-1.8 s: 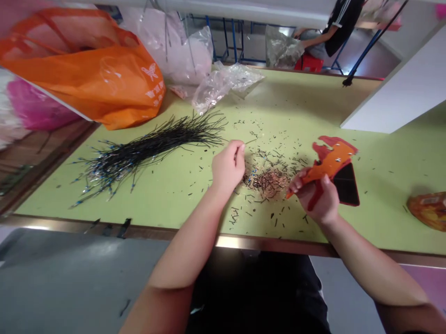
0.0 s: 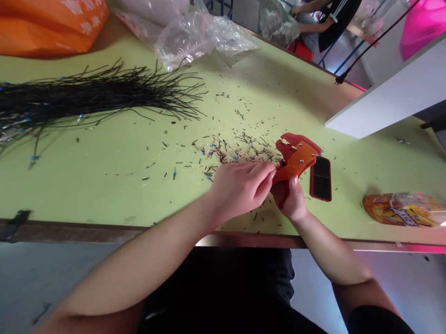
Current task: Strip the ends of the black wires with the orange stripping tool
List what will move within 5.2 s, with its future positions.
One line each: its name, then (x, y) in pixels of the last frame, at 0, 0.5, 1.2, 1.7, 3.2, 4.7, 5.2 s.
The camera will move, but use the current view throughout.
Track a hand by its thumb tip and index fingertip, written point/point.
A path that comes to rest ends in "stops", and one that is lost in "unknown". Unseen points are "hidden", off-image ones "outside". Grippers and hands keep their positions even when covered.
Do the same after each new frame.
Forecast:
orange and red wire stripper: (296, 160) (296, 160) (302, 157) (285, 169) (299, 163) (292, 163) (286, 162)
left hand: (268, 171)/(270, 174) (270, 176)/(273, 179) (260, 159)/(263, 163) (252, 153)/(254, 158) (252, 152)/(249, 160) (263, 165)/(258, 186) (265, 172)/(256, 189)
right hand: (294, 173)/(272, 171) (292, 175)/(275, 178) (311, 166)/(279, 180) (299, 179)/(270, 195) (295, 179)/(269, 181) (298, 181)/(262, 177) (294, 180)/(258, 175)

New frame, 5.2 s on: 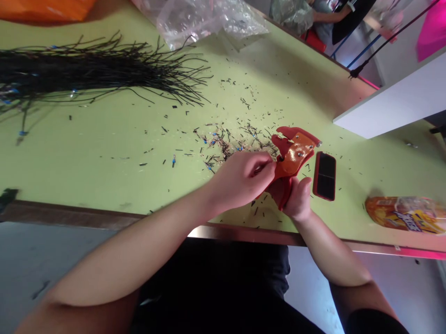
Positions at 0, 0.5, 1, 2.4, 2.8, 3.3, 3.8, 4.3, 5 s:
short black wire: hidden hidden hidden hidden hidden (272, 142) (274, 140) (271, 146) (263, 147)
left hand: (271, 166)/(260, 184) (268, 161)/(252, 175) (270, 164)/(256, 178) (276, 175)/(266, 192) (279, 178)/(273, 197) (266, 147)/(263, 151) (262, 143)/(264, 140) (260, 145)/(262, 142) (256, 144)/(254, 150)
right hand: (302, 176)/(262, 169) (271, 174)/(261, 168) (278, 176)/(266, 169) (293, 171)/(267, 171) (294, 172)/(268, 189) (313, 159)/(277, 177) (309, 165)/(272, 180) (307, 171)/(273, 188) (285, 172)/(277, 192)

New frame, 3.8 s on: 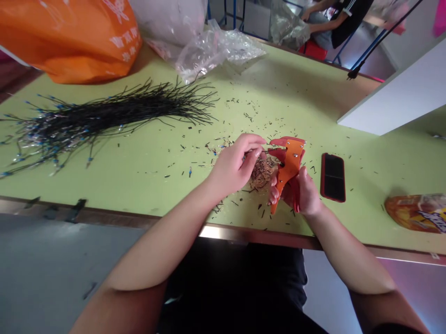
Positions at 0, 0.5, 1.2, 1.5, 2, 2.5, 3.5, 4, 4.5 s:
orange and red wire stripper: (290, 161) (289, 164) (288, 161) (298, 170) (292, 164) (293, 161) (295, 158) (288, 162) (289, 163)
short black wire: (270, 146) (268, 151) (263, 152) hidden hidden hidden hidden (263, 145) (269, 151)
left hand: (259, 149)/(263, 147) (258, 151)/(260, 149) (256, 151)/(255, 156) (235, 139)/(239, 147) (262, 160)/(265, 163) (268, 171)/(267, 177) (274, 175)/(272, 182) (259, 148)/(256, 151) (261, 152)/(258, 156)
right hand: (303, 165)/(273, 182) (302, 170)/(274, 190) (283, 173)/(279, 194) (310, 181)/(288, 196) (291, 180)/(269, 181) (292, 175)/(268, 171) (291, 171)/(278, 187) (301, 167)/(271, 186) (301, 168)/(273, 190)

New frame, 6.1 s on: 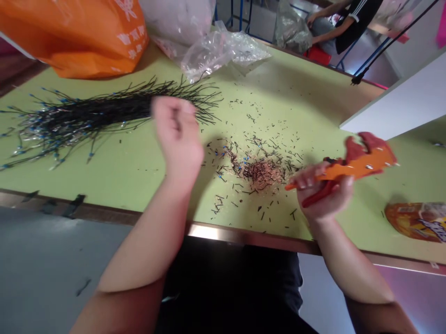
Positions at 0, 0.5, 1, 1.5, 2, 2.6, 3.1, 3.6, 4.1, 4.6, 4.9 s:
orange and red wire stripper: (352, 165) (297, 163) (302, 164) (301, 162) (288, 167) (286, 169) (285, 167) (290, 172) (300, 165) (297, 164) (293, 164)
left hand: (191, 105)/(195, 114) (269, 167)/(267, 170) (275, 177)/(274, 181) (277, 177)/(276, 182) (262, 153)/(258, 159) (252, 157)/(257, 159) (254, 156)/(254, 159) (250, 156)/(258, 162) (258, 158)/(261, 160) (267, 168)/(269, 172) (268, 169)/(271, 172)
right hand: (353, 173)/(319, 179) (295, 176)/(270, 176) (297, 175)/(279, 172) (291, 176)/(278, 191) (304, 174)/(271, 193) (299, 174)/(269, 193) (283, 178)/(275, 198) (292, 191)/(272, 200) (295, 179)/(274, 181) (294, 177)/(270, 177) (292, 178)/(268, 172)

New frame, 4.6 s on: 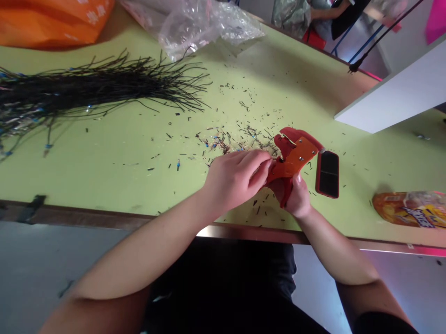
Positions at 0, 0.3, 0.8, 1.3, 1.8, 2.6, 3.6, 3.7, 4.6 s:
orange and red wire stripper: (296, 157) (292, 157) (300, 157) (300, 157) (301, 153) (282, 161) (358, 187) (371, 173) (288, 157)
left hand: (265, 161)/(267, 165) (267, 163)/(269, 166) (274, 172)/(277, 176) (274, 172)/(276, 175) (268, 163)/(269, 165) (249, 149)/(253, 144) (208, 117)/(217, 120) (168, 94)/(179, 93) (262, 163)/(269, 166)
right hand: (294, 171)/(268, 171) (292, 172)/(265, 165) (288, 172)/(273, 174) (287, 173)/(274, 182) (297, 162)/(280, 181) (290, 172)/(264, 187) (327, 192)/(302, 199) (347, 173)/(316, 182) (287, 173)/(264, 172)

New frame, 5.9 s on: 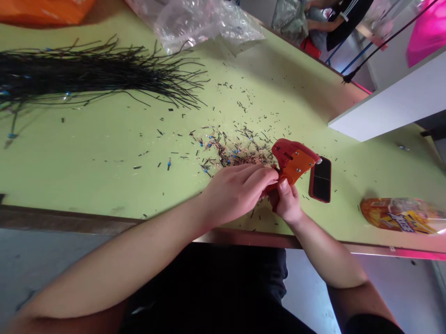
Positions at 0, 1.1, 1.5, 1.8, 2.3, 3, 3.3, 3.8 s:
orange and red wire stripper: (293, 163) (298, 159) (283, 165) (280, 168) (281, 170) (279, 166) (283, 171) (303, 169)
short black wire: hidden hidden (266, 149) (263, 154) (259, 153) (254, 153) hidden hidden
left hand: (268, 178)/(275, 181) (266, 172)/(268, 174) (254, 158)/(258, 158) (254, 156)/(252, 154) (245, 152)/(251, 153) (244, 150)/(248, 151) (247, 153)/(255, 154) (232, 144)/(238, 146)
right hand: (283, 179)/(267, 186) (298, 169)/(272, 183) (293, 171)/(263, 189) (292, 175)/(262, 194) (290, 178)/(263, 197) (276, 183)/(269, 200) (280, 189)/(263, 201) (307, 179)/(280, 191)

